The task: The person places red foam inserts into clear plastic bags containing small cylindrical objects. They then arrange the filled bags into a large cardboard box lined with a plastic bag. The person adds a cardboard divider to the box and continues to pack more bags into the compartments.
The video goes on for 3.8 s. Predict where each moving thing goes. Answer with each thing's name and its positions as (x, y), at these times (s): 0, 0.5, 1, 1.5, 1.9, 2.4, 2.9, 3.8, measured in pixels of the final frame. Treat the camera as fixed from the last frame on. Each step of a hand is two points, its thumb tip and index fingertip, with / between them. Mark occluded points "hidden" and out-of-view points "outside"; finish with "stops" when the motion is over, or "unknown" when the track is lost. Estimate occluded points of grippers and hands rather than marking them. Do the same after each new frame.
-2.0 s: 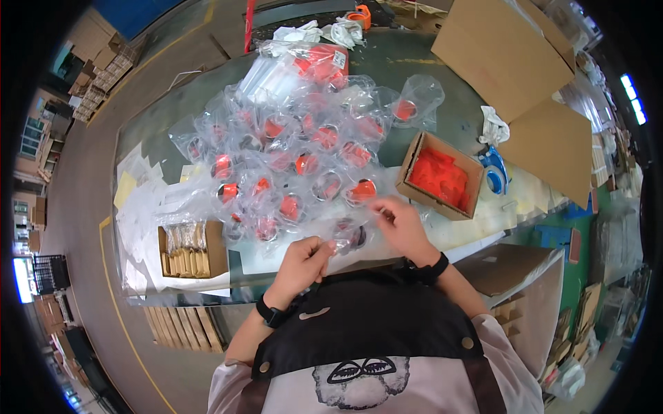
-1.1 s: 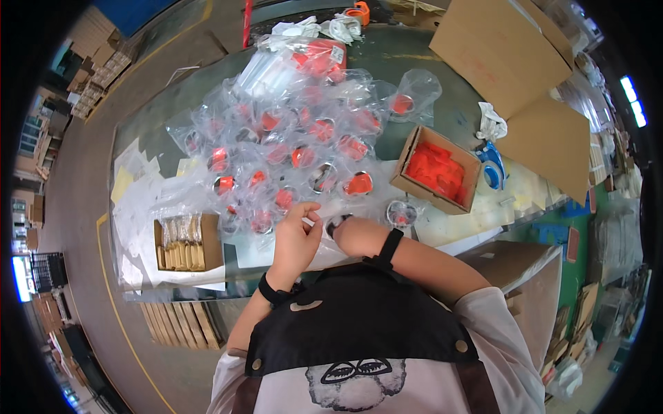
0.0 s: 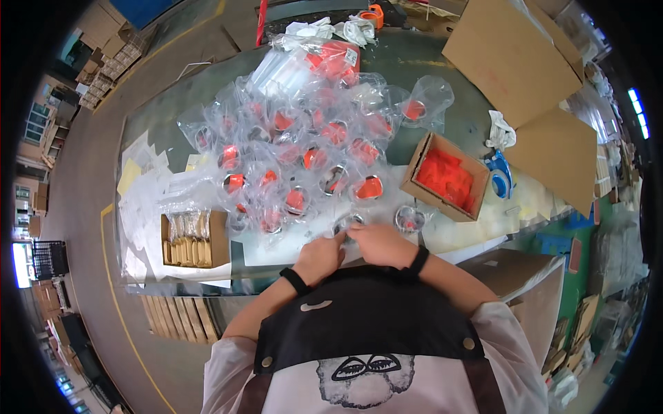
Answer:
bagged metal cylinder with red insert: (350, 225) (294, 246) stops
bagged metal cylinder with red insert: (368, 187) (368, 187) (350, 222) (358, 240) (364, 229) (369, 225) (388, 202) (393, 206)
bagged metal cylinder with red insert: (296, 200) (296, 200) (296, 200) (296, 200) (296, 200) (296, 200) (296, 200) (343, 221)
left hand: (343, 252)/(343, 229) (354, 210)/(344, 203) (346, 232)/(348, 215) (347, 246)/(348, 232) (355, 256)/(349, 243) (352, 260)/(350, 237) (297, 232)/(291, 244) (344, 257)/(338, 239)
right hand: (360, 243)/(355, 236) (366, 248)/(354, 243) (369, 228)/(366, 225) (365, 243)/(360, 228) (366, 250)/(356, 233) (365, 253)/(348, 217) (389, 218)/(383, 203) (363, 237)/(347, 225)

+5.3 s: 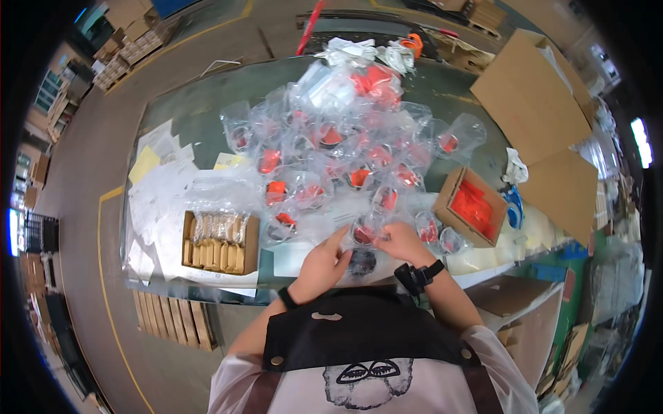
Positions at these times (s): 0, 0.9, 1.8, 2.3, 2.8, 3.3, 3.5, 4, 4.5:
bagged metal cylinder with red insert: hidden hidden (346, 275) (412, 300) (473, 320) (492, 330) (485, 314) (485, 302) (473, 316)
bagged metal cylinder with red insert: (427, 228) (427, 228) (417, 264) (494, 291) (530, 303) (518, 297) (518, 297) (518, 297) (508, 289)
bagged metal cylinder with red insert: (362, 263) (362, 263) (353, 257) (353, 252) (468, 294) (487, 312) (483, 294) (481, 291) (477, 298)
bagged metal cylinder with red insert: (365, 232) (358, 222) (390, 242) (424, 257) (519, 313) (505, 300) stops
left hand: (349, 253)/(346, 233) (363, 240)/(354, 224) (341, 285)/(342, 258) (346, 270)/(352, 258) (468, 304)/(462, 285) (489, 315)/(485, 313) (485, 301)/(483, 294) (473, 305)/(475, 292) (458, 318)/(458, 307)
right hand: (372, 243)/(383, 240) (382, 241)/(375, 231) (413, 269)/(413, 250) (420, 283)/(422, 270) (521, 308)/(519, 309) (515, 309)/(516, 306) (504, 333)/(501, 327) (481, 301)/(480, 298) (505, 291)/(508, 288)

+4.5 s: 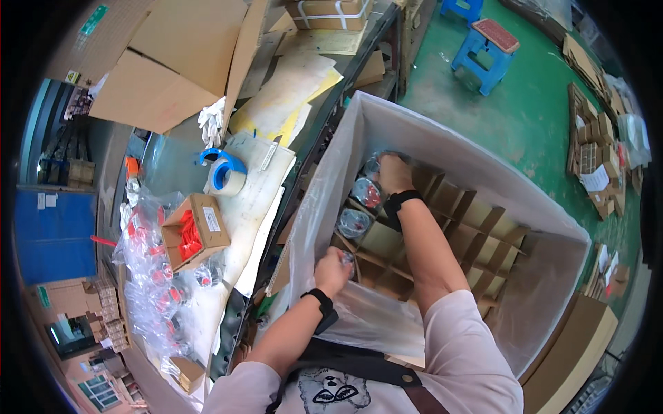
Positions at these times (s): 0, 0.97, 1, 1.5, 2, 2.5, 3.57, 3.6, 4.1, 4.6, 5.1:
bagged metal cylinder with red insert: (204, 276) (203, 259) (207, 264) (412, 206) (318, 235) hidden hidden hidden hidden hidden hidden
bagged metal cylinder with red insert: hidden hidden hidden (199, 306) (197, 306) (199, 316) (195, 296) stops
bagged metal cylinder with red insert: (178, 348) (178, 348) (178, 348) (178, 348) (178, 348) (178, 348) (178, 348) (178, 348) (180, 351) (185, 345) (195, 344)
left hand: (350, 267)/(339, 257) (194, 283)/(175, 284) (192, 280)/(175, 279) (195, 299)/(195, 296) (214, 319)/(193, 307) (203, 321)/(196, 313) (195, 340)/(186, 337) (190, 346)/(181, 346) (183, 359)/(176, 353) (192, 355)/(182, 346) (211, 347)/(205, 336)
right hand: (378, 172)/(381, 163) (208, 277)/(207, 268) (206, 275)/(211, 269) (424, 211)/(437, 205) (407, 250)/(388, 225) (205, 310)/(196, 301) (203, 302)/(201, 298) (203, 298)/(202, 295) (181, 334)/(180, 331) (201, 327)/(189, 317) (201, 336)/(202, 334)

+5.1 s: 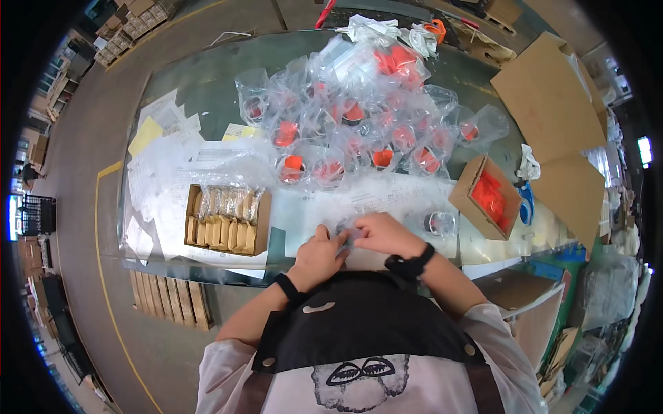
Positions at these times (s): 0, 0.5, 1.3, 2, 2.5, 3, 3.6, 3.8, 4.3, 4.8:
bagged metal cylinder with red insert: (349, 238) (368, 226) (394, 209) (420, 192) stops
bagged metal cylinder with red insert: (292, 168) (292, 168) (352, 245) (349, 231) (354, 228) (407, 217) stops
bagged metal cylinder with red insert: (329, 172) (329, 172) (329, 172) (329, 172) (329, 172) (356, 218) (349, 229) (349, 232) (380, 237) (377, 240)
bagged metal cylinder with red insert: (382, 157) (382, 157) (382, 157) (382, 157) (382, 157) (382, 157) (382, 157) (382, 157) (382, 157) (359, 205)
left hand: (346, 254)/(346, 233) (344, 235)/(342, 225) (344, 229)/(332, 222) (342, 269)/(343, 245) (334, 236)/(336, 214) (356, 230)/(351, 214) (351, 261)/(353, 237) (354, 257)/(357, 235) (369, 250)/(380, 240) (356, 225)/(353, 219)
right hand: (362, 237)/(364, 237) (380, 239)/(378, 232) (376, 235)/(380, 229) (362, 252)/(356, 248) (361, 255)/(360, 248) (360, 226)/(365, 216) (375, 257)/(368, 242) (361, 256)/(361, 245) (393, 195)/(400, 187) (376, 215)/(377, 212)

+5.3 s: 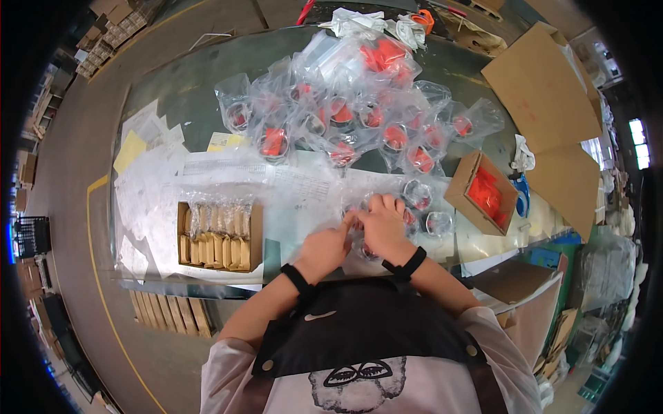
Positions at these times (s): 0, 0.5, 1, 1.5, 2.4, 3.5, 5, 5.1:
bagged metal cylinder with red insert: (438, 223) (438, 223) (438, 223) (438, 223) (438, 223) (492, 338) (481, 302) (481, 302)
bagged metal cylinder with red insert: (408, 218) (408, 218) (408, 218) (408, 218) (408, 218) (507, 300) (496, 296) (496, 296)
bagged metal cylinder with red insert: (355, 217) (362, 210) (378, 193) stops
bagged metal cylinder with red insert: (342, 153) (342, 153) (340, 155) (337, 231) (331, 235) (352, 221) (471, 331) (489, 343)
left hand: (348, 244)/(349, 214) (344, 226)/(345, 202) (336, 167)/(326, 160) (329, 237)/(328, 221) (338, 247)/(332, 213) (355, 254)/(350, 223) (481, 340)/(478, 328) (503, 338)/(496, 333)
right hand: (366, 222)/(361, 216) (376, 213)/(373, 210) (387, 182)/(381, 166) (343, 214)/(346, 202) (397, 247)/(392, 226) (490, 337)/(505, 312) (486, 359)/(487, 351) (496, 347)/(498, 341)

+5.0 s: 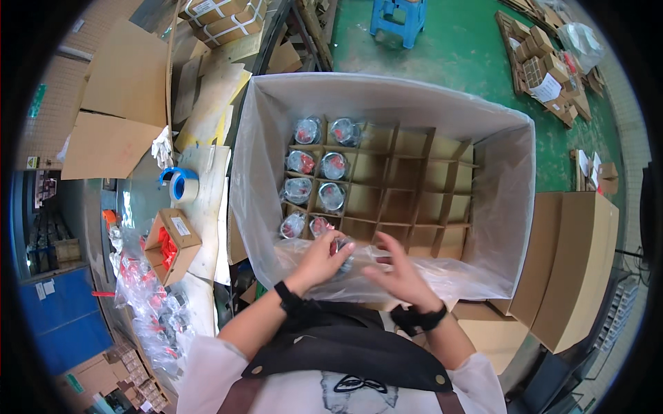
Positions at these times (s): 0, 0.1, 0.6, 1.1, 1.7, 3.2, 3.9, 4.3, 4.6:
bagged metal cylinder with red insert: (173, 309) (173, 309) (173, 309) (173, 309) (186, 301) (220, 324) stops
bagged metal cylinder with red insert: (176, 332) (176, 332) (176, 332) (176, 332) (195, 329) (221, 349) stops
bagged metal cylinder with red insert: (340, 249) (362, 235) (381, 136) (335, 165) hidden hidden hidden hidden hidden
bagged metal cylinder with red insert: (160, 296) (160, 296) (160, 296) (160, 296) (160, 296) (176, 336) (187, 322) (190, 305) (174, 312)
left hand: (350, 247)/(343, 236) (339, 229)/(349, 218) (325, 313)/(323, 304) (195, 315)/(185, 316) (208, 324)/(197, 321) (195, 339)/(183, 333) (206, 322)/(202, 318) (164, 312)/(165, 311) (164, 308)/(165, 303)
right hand: (367, 268)/(377, 241) (351, 247)/(365, 217) (373, 129)/(384, 125) (336, 130)/(338, 123) (199, 306)/(188, 300) (175, 323)/(169, 317) (192, 323)/(189, 317) (197, 301)/(200, 298) (154, 304)/(155, 305)

